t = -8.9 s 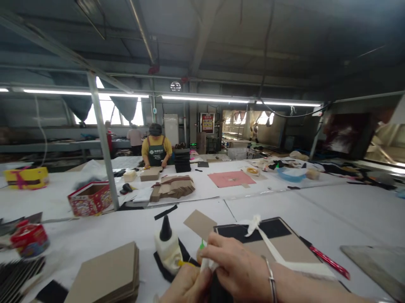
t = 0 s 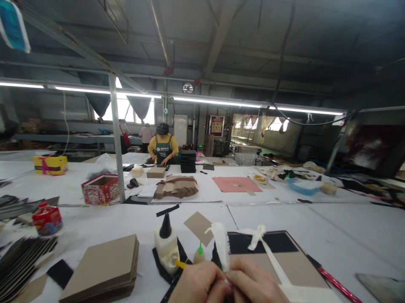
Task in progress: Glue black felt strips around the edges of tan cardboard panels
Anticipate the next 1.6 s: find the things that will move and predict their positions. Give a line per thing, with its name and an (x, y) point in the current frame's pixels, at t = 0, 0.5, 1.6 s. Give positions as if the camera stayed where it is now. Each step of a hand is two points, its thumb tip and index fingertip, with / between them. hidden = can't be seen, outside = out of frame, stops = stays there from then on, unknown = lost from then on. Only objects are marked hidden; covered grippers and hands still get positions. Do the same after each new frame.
crumpled white strip of tape or tissue: (221, 247) (221, 263) (223, 274)
left hand: (221, 284)/(221, 295) (227, 275)/(224, 295) (227, 268)/(222, 288)
right hand: (235, 278)/(229, 292) (238, 293)/(234, 287) (238, 290)/(235, 283)

